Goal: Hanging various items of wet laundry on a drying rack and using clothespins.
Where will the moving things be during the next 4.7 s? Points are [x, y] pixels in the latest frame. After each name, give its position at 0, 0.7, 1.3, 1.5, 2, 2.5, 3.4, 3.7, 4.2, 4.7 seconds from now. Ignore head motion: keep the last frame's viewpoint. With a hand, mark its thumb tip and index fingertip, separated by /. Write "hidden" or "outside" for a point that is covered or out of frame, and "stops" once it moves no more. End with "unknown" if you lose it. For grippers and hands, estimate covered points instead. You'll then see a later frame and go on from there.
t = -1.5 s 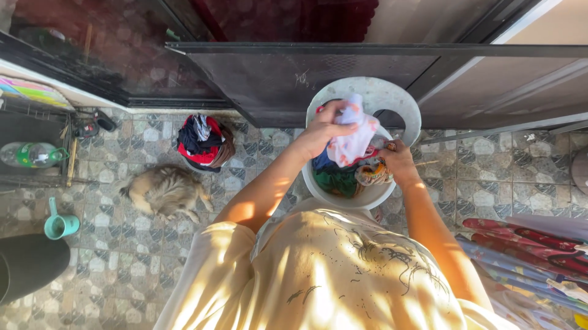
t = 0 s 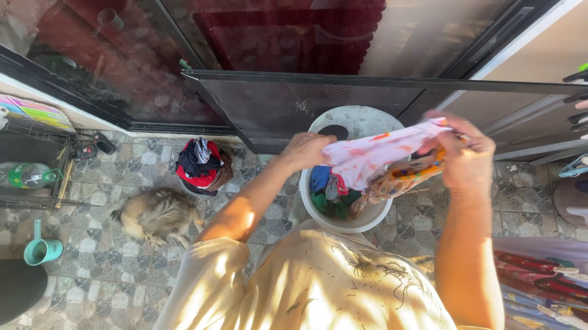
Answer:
white underwear with orange spots: [372, 154] [377, 151] [534, 225] outside outside outside outside outside outside outside
orange floral underwear: [404, 179] [435, 200] [507, 302] outside outside outside outside outside outside outside
left hand: [332, 161]/[333, 148] [303, 131]/[308, 113] [409, 150]/[415, 109] [515, 315]/[563, 274] outside outside outside outside outside outside
right hand: [436, 133]/[431, 123] [463, 169]/[466, 164] [524, 279]/[535, 279] outside outside outside outside outside outside outside

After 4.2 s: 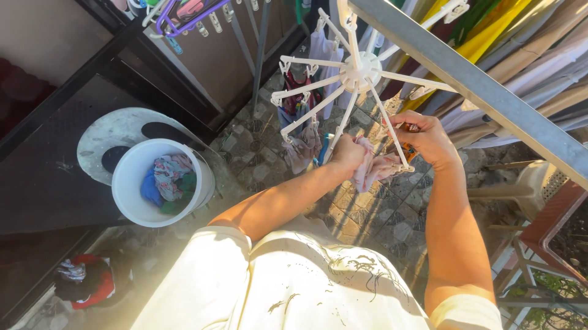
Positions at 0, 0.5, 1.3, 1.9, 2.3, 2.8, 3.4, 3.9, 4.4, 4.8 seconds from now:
white underwear with orange spots: [369, 168] [343, 181] [347, 176] [350, 190] stops
orange floral underwear: [404, 154] [375, 170] [371, 159] [407, 165] [419, 160] [405, 156] [406, 146] [401, 148] [399, 152] [400, 145]
white radial clip hanger: [361, 72] [357, 84] [351, 75] [345, 80] [345, 80] [345, 80] [352, 83] [352, 77] [349, 73] [344, 73]
left hand: [364, 150]/[365, 145] [349, 151]/[347, 130] [351, 140]/[348, 134] [385, 136]/[405, 120] [392, 136]/[389, 123] [407, 155]/[410, 139] [413, 150]/[413, 135] [403, 150]/[407, 139] [399, 153]/[404, 142] [383, 156]/[393, 128]
right hand: [393, 134]/[388, 120] [370, 152]/[368, 136] [377, 140]/[377, 135] [472, 123]/[455, 118] [496, 141]/[482, 140] [432, 133]/[431, 141] [456, 136]/[450, 128] [441, 139]/[449, 128] [433, 140]/[442, 135] [430, 138]/[433, 114]

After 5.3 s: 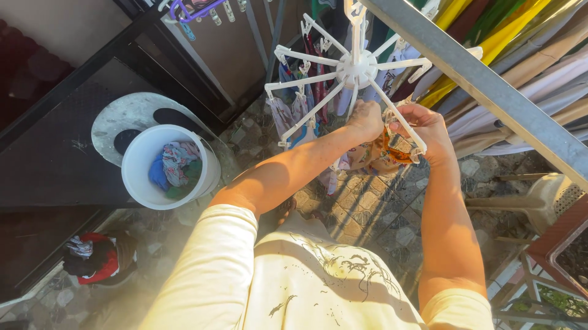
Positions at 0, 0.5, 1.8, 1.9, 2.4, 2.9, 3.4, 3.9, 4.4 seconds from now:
orange floral underwear: [386, 151] [373, 156] [371, 149] [366, 141] [366, 141] hidden hidden hidden hidden
blue cloth: [158, 173] [158, 173] [158, 173] [158, 173] [158, 173] [158, 173] [174, 186] [162, 200] [171, 206]
gray cloth with red pattern: [178, 160] [178, 160] [178, 160] [178, 160] [178, 160] [178, 160] [191, 176] [188, 199] [174, 202]
left hand: [376, 124]/[371, 115] [383, 120]/[372, 117] [379, 115]/[382, 101] [369, 99]/[373, 90] [189, 102]/[187, 87] [181, 184]/[175, 179] [196, 195]/[182, 188] [186, 218]/[176, 210] [196, 177]/[198, 172]
right hand: [392, 126]/[394, 110] [382, 134]/[386, 115] [407, 118]/[408, 106] [423, 117]/[427, 105] [217, 119]/[206, 100] [201, 172]/[200, 166] [198, 195]/[196, 171] [197, 218]/[199, 203] [193, 218]/[184, 201]

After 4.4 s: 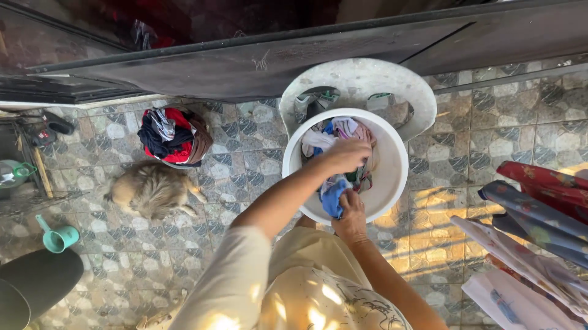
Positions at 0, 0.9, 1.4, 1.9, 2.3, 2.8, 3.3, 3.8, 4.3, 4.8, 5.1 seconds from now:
plain white underwear: [319, 140] [322, 156] [335, 163] [336, 167] [337, 167] [357, 165] [357, 165] [335, 149] [313, 183] [320, 203] [315, 251]
blue cloth: [334, 197] [325, 195] [345, 194] [328, 189] [324, 184] [341, 191] [352, 194] [362, 194] [355, 192] [352, 172] [347, 174]
coral cloth: hidden hidden hidden [318, 140] [318, 140] [327, 157] [316, 137] [325, 125] hidden hidden hidden
left hand: [360, 166]/[364, 159] [312, 169]/[314, 168] [329, 156]/[320, 166] [384, 179]/[374, 160] [362, 164]/[361, 147] [323, 158]/[320, 164] [328, 156]/[323, 137] [319, 149]/[315, 140] [300, 151]/[295, 140] [326, 169]/[325, 155] [356, 196]/[361, 181]
right hand: [334, 211]/[339, 190] [332, 209]/[342, 188] [335, 203]/[353, 194] [328, 206]/[341, 191] [332, 203]/[344, 192] [336, 208]/[348, 197] [351, 208]/[365, 199] [371, 211]/[393, 200] [363, 206]/[375, 209] [369, 182]/[380, 176] [339, 213]/[371, 181]

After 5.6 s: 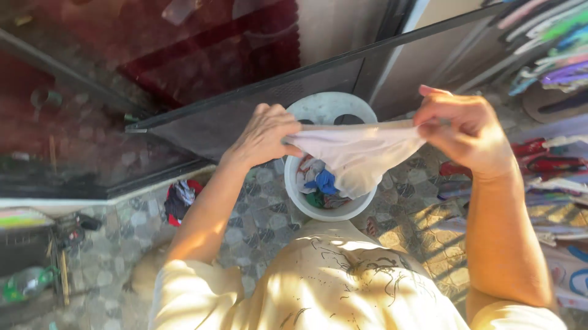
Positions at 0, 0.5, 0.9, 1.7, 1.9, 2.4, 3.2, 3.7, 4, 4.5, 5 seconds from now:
plain white underwear: [358, 154] [418, 167] outside outside outside outside outside outside outside outside outside
left hand: [298, 156]/[300, 133] [404, 166]/[411, 155] [441, 160]/[431, 144] outside outside outside outside outside outside outside outside
right hand: [425, 133]/[422, 132] [420, 191]/[419, 172] outside outside outside outside outside outside outside outside outside

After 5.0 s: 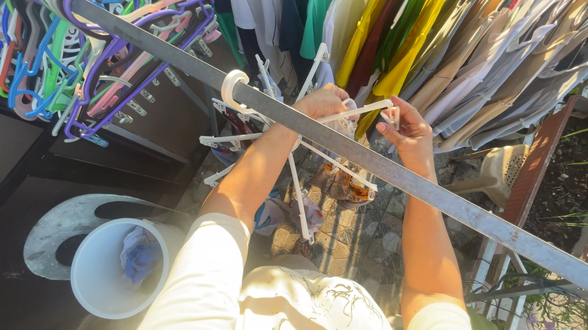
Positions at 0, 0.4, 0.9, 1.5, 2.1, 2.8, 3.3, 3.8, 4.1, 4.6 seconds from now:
white radial clip hanger: [285, 131] [271, 135] [268, 135] [273, 131] [273, 130] [299, 130] [299, 134] stops
plain white underwear: [342, 117] [353, 123] [349, 146] [353, 147] [342, 141] [341, 152] stops
left hand: [355, 117]/[354, 114] [368, 112]/[367, 115] [363, 127]/[367, 128] [371, 120]/[371, 128] [368, 115]/[350, 97] [353, 116]/[353, 113] [349, 123]/[349, 122] [348, 120]/[348, 118] stops
right hand: [379, 125]/[392, 97] [369, 140]/[384, 135] [376, 144]/[387, 124] [389, 146]/[396, 132] [393, 148]/[399, 141] [357, 135]/[361, 130] [360, 138]/[365, 128] [361, 141]/[363, 136] [348, 142]/[356, 136] [358, 139]/[360, 130]

